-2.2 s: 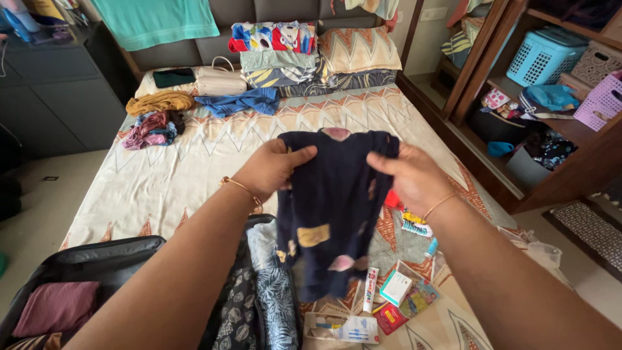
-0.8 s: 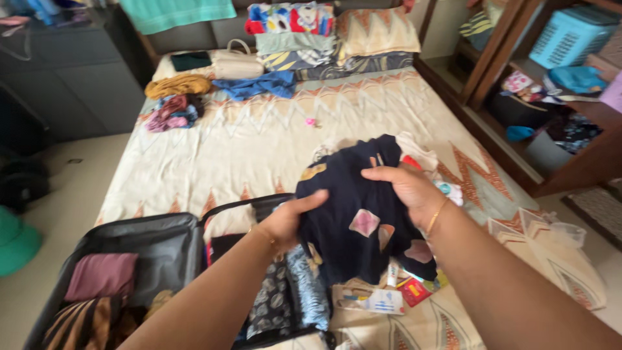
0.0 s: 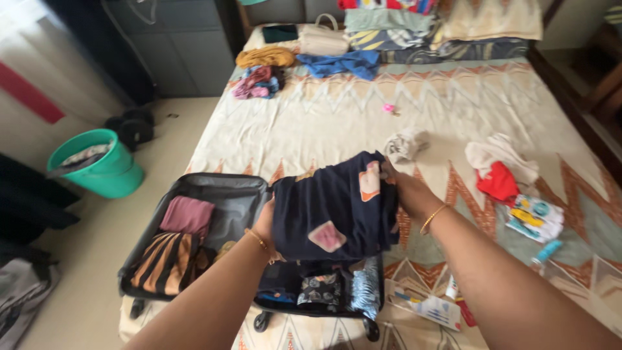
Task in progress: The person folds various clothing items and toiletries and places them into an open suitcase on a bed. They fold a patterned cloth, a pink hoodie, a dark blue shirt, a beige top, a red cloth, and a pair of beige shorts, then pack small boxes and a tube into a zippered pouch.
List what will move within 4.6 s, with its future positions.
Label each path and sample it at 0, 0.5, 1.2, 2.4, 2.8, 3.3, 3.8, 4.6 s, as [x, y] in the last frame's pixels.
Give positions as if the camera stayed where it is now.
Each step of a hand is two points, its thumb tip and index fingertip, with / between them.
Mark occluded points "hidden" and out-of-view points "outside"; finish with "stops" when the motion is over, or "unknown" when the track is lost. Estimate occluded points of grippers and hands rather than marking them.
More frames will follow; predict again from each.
navy patterned garment: [333, 212] [243, 246] [205, 256] [187, 233] [176, 229] [201, 208] stops
left hand: [285, 185]/[319, 193] [184, 215]/[208, 221] [164, 250]/[167, 246] [178, 240]/[171, 225] [182, 241]/[181, 227] [227, 221]/[234, 212] [299, 219]/[304, 212] [457, 210]/[462, 205]
right hand: [388, 164]/[370, 176] [248, 232]/[253, 231] [197, 251]/[203, 254] [183, 248]/[191, 232] [197, 232]/[204, 222] [219, 215]/[221, 206] [298, 230]/[297, 221] [493, 215]/[492, 209]

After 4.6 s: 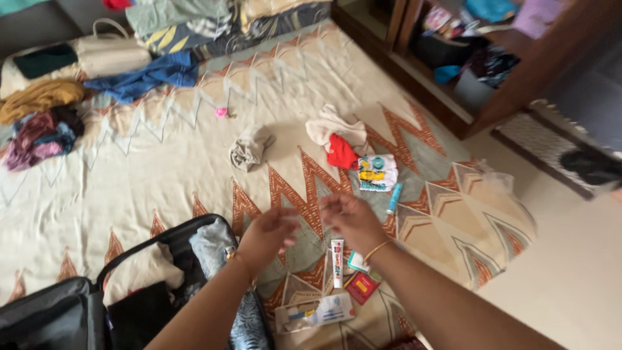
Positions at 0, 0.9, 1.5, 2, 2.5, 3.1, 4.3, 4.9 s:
beige fringed cloth: [335, 126] [344, 146] [330, 146] [389, 176] [330, 178] [294, 178] [289, 193] [293, 137]
left hand: [291, 227]/[297, 215] [342, 195]/[339, 195] [311, 166]/[326, 173] [388, 213]/[377, 191] [269, 133]/[292, 115] [193, 98]/[220, 96] [115, 98]/[109, 106] outside
right hand: [324, 215]/[321, 208] [353, 164]/[355, 158] [341, 178]/[334, 179] [386, 116]/[365, 128] [336, 151]/[324, 162] [369, 113]/[353, 90] [437, 107]/[425, 112] [500, 38]/[480, 41]

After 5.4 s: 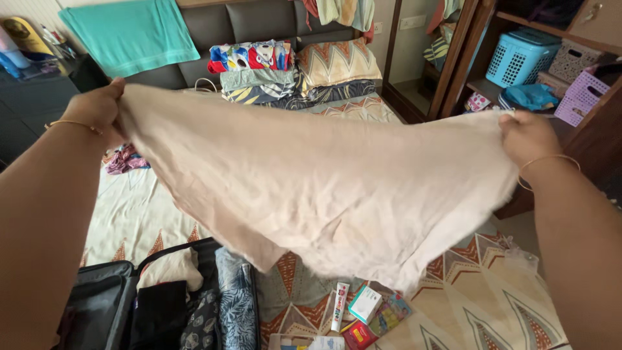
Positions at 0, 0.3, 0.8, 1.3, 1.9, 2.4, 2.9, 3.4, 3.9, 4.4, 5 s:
beige fringed cloth: [321, 190] [314, 216] [323, 195] [326, 209] [314, 216] [324, 144] [297, 150] [310, 165] [303, 110] [297, 167] [295, 189]
left hand: [123, 80]/[135, 87] [136, 110]/[126, 109] [121, 131]/[123, 121] [149, 180]/[144, 177] [278, 86]/[272, 88] [280, 59]/[289, 44] [183, 74]/[192, 76] [247, 60]/[228, 37] [234, 29]/[226, 26] [271, 43]/[262, 22] [231, 118]/[245, 110]
right hand: [495, 118]/[487, 121] [486, 162]/[483, 151] [533, 105]/[523, 90] [512, 145]/[515, 153] [357, 108]/[357, 114] [360, 141]/[368, 116] [416, 106]/[421, 96] [349, 44]/[357, 54] outside/[349, 4] [362, 104]/[350, 56] [325, 97]/[324, 106]

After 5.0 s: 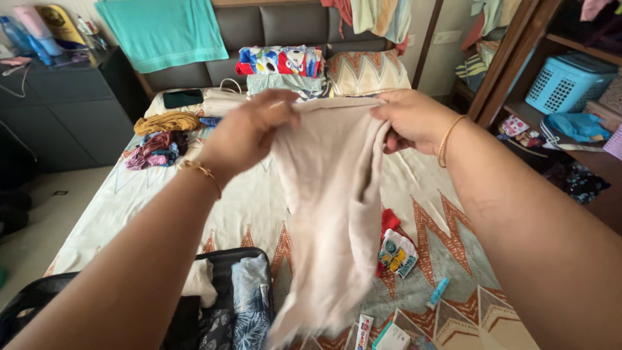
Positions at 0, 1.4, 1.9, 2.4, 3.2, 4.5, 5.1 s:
beige fringed cloth: [330, 209] [339, 207] [325, 177] [289, 262] [303, 302] [307, 324] [304, 316]
left hand: [273, 128]/[290, 122] [332, 254]/[330, 230] [295, 202]/[292, 193] [303, 317]/[311, 304] outside outside outside/[293, 349]
right hand: [373, 112]/[370, 120] [330, 99]/[345, 91] [345, 128]/[343, 121] [310, 345]/[304, 344] outside/[310, 326] outside outside

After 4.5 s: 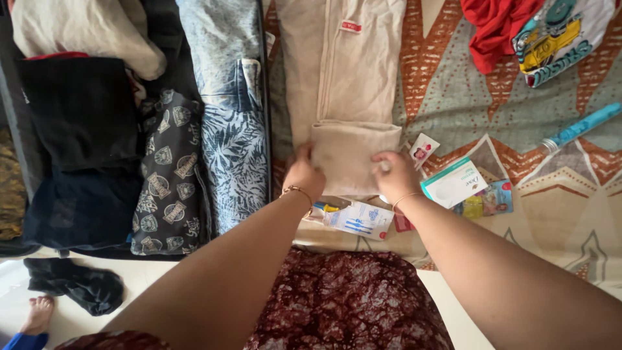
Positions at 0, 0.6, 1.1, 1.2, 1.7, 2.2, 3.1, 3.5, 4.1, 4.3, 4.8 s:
beige fringed cloth: [345, 102] [344, 98] [352, 103] [357, 103] [355, 97] [359, 114] [370, 110] [357, 119] [357, 127] [326, 135] [34, 178]
left hand: [319, 168]/[310, 147] [337, 178]/[320, 141] [326, 157]/[316, 145] [326, 149]/[320, 131] [360, 93]/[348, 90] [349, 114]/[365, 137] [341, 132]/[320, 108] [343, 151]/[319, 147] [363, 132]/[362, 123] [334, 138]/[335, 122] outside/[35, 136]
right hand: [378, 169]/[377, 157] [373, 179]/[367, 171] [364, 177]/[367, 142] [364, 191]/[355, 150] [367, 168]/[353, 141] [375, 166]/[367, 154] [371, 149]/[365, 133] [365, 144]/[372, 106] [384, 145]/[367, 141] [366, 144]/[354, 128] [111, 257]/[116, 200]

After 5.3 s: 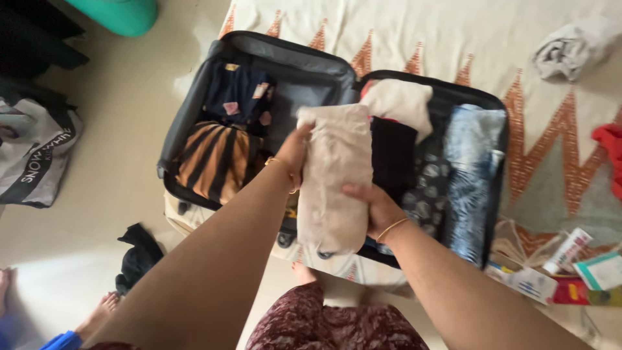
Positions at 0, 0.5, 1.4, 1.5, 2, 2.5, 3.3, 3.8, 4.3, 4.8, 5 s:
beige fringed cloth: [335, 177] [314, 106] stops
red garment: [612, 151] [612, 151] [612, 151] [612, 151] [612, 151] [612, 151] [612, 151] [612, 151] [619, 203] [521, 257] [498, 292]
left hand: [307, 122]/[327, 142] [299, 132]/[287, 105] [298, 146]/[303, 111] [303, 163]/[306, 135] [386, 212]/[392, 200] [563, 302]/[557, 282] outside/[615, 234] [614, 217]/[592, 198] [619, 211]/[619, 212] [560, 224]/[544, 232] [526, 254]/[526, 259]
right hand: [351, 185]/[334, 181] [324, 123]/[317, 123] [321, 140]/[323, 110] [335, 154]/[337, 123] [403, 253]/[412, 222] outside outside outside outside outside outside

